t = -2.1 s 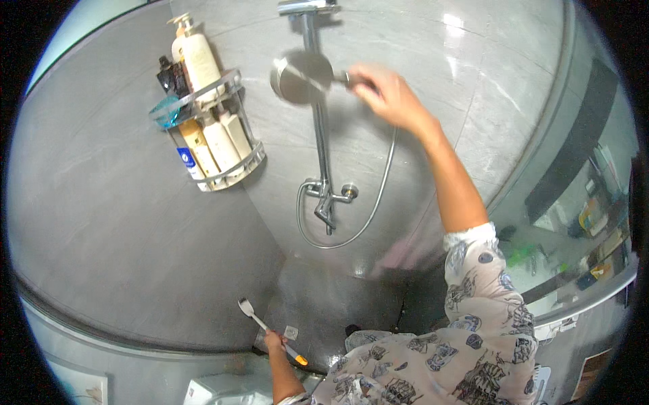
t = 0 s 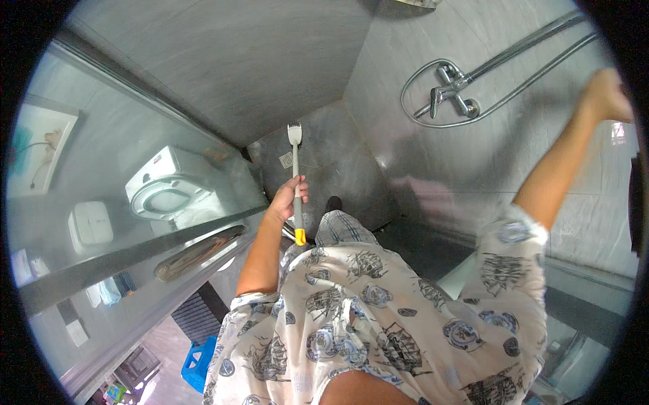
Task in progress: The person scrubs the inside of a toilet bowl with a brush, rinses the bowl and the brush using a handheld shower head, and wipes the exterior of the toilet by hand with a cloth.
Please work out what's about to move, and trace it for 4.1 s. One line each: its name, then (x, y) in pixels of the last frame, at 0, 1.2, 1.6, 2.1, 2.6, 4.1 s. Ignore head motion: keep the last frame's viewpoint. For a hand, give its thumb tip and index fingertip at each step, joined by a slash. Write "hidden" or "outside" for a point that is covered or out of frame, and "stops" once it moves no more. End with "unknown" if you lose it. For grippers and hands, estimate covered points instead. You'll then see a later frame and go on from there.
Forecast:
toilet brush with yellow-tipped handle: (297, 182) (346, 180) (348, 192) (314, 234) (203, 265) (155, 204)
left hand: (301, 176)/(307, 178) (258, 288)/(261, 287) (255, 304)/(257, 301) (258, 316)/(259, 312) (209, 278)/(197, 268) (160, 202)/(163, 207)
right hand: (559, 30)/(563, 22) (357, 181)/(364, 191) (356, 205)/(361, 211) (329, 239)/(332, 243) (221, 272)/(220, 265) (277, 269)/(279, 269)

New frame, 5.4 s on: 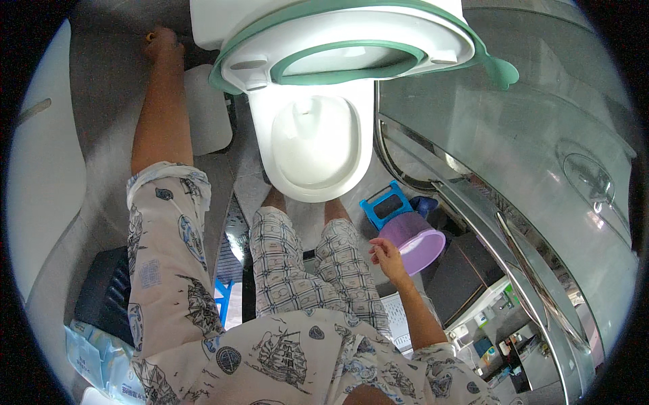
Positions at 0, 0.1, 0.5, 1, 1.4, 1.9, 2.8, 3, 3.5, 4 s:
toilet brush with yellow-tipped handle: (167, 39) (162, 39) (167, 49) (175, 64) (175, 64) (175, 64) (175, 64) (175, 64) hidden hidden
pink cloth: hidden hidden hidden (405, 257) (405, 257) (405, 257) (405, 257) (405, 257) (410, 201) (421, 213)
left hand: (163, 29)/(159, 43) (165, 26)/(157, 44) (160, 35)/(154, 44) (272, 206)/(273, 206) (280, 246)/(282, 239) (304, 256)/(305, 251) (412, 243)/(409, 242) (418, 236)/(413, 233) (409, 203)/(409, 194) (422, 206)/(417, 208)
right hand: (376, 247)/(373, 243) (376, 245)/(373, 242) (380, 242)/(376, 238) (394, 231)/(388, 227) (420, 242)/(415, 237) (399, 280)/(396, 277) (423, 262)/(420, 258) (424, 242)/(423, 236) (411, 206)/(412, 205) (428, 211)/(427, 209)

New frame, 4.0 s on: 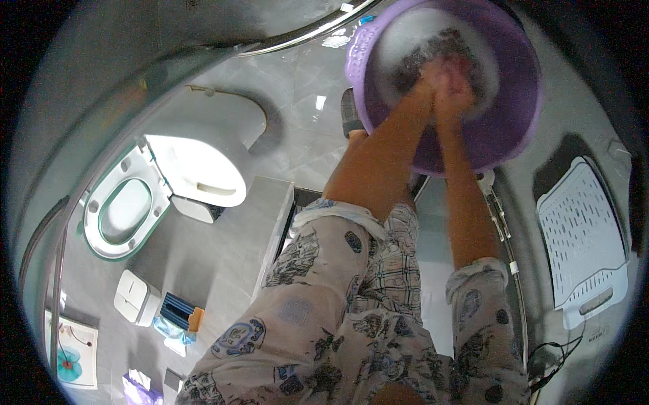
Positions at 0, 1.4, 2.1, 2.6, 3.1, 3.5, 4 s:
pink cloth: (455, 75) (488, 86) (473, 93) (320, 165) (252, 159) (174, 119) (275, 160)
left hand: (446, 62)/(452, 69) (493, 81)/(488, 95) (467, 97)/(456, 97) (292, 172)/(286, 163) (248, 194)/(239, 183) (257, 202)/(259, 197) (268, 200)/(270, 193)
right hand: (439, 71)/(447, 64) (494, 75)/(490, 71) (478, 85)/(474, 81) (340, 145)/(334, 126) (245, 139)/(254, 148) (162, 125)/(174, 118) (260, 129)/(257, 136)

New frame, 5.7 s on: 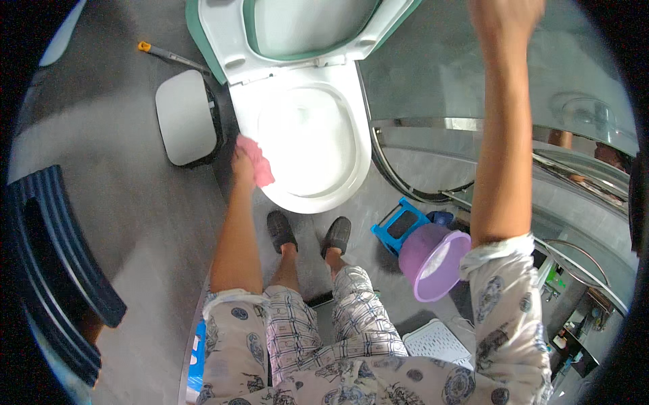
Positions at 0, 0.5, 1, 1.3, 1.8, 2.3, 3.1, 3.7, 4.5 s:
pink cloth: (257, 162) (261, 176) (231, 196) (231, 158) (223, 127) (235, 162) hidden hidden (239, 102)
white toilet lid with green-trimmed seat: hidden (326, 111) (307, 132) (300, 135) stops
left hand: (235, 144)/(247, 144) (245, 168)/(252, 163) (212, 191)/(219, 179) (225, 158)/(231, 146) (218, 130)/(228, 130) (236, 167)/(241, 154) (240, 109)/(238, 102) (245, 117)/(237, 109) (241, 101)/(239, 91)

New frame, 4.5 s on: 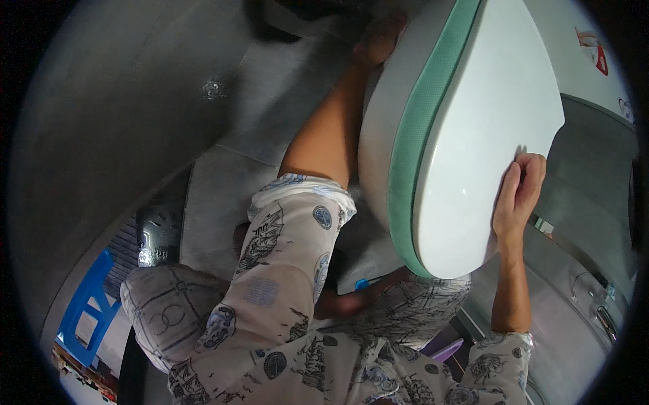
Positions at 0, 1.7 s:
pink cloth: (390, 30) (401, 52)
left hand: (398, 32)/(401, 22) (421, 59)/(430, 41)
right hand: (516, 166)/(518, 165) (430, 73)/(425, 71)

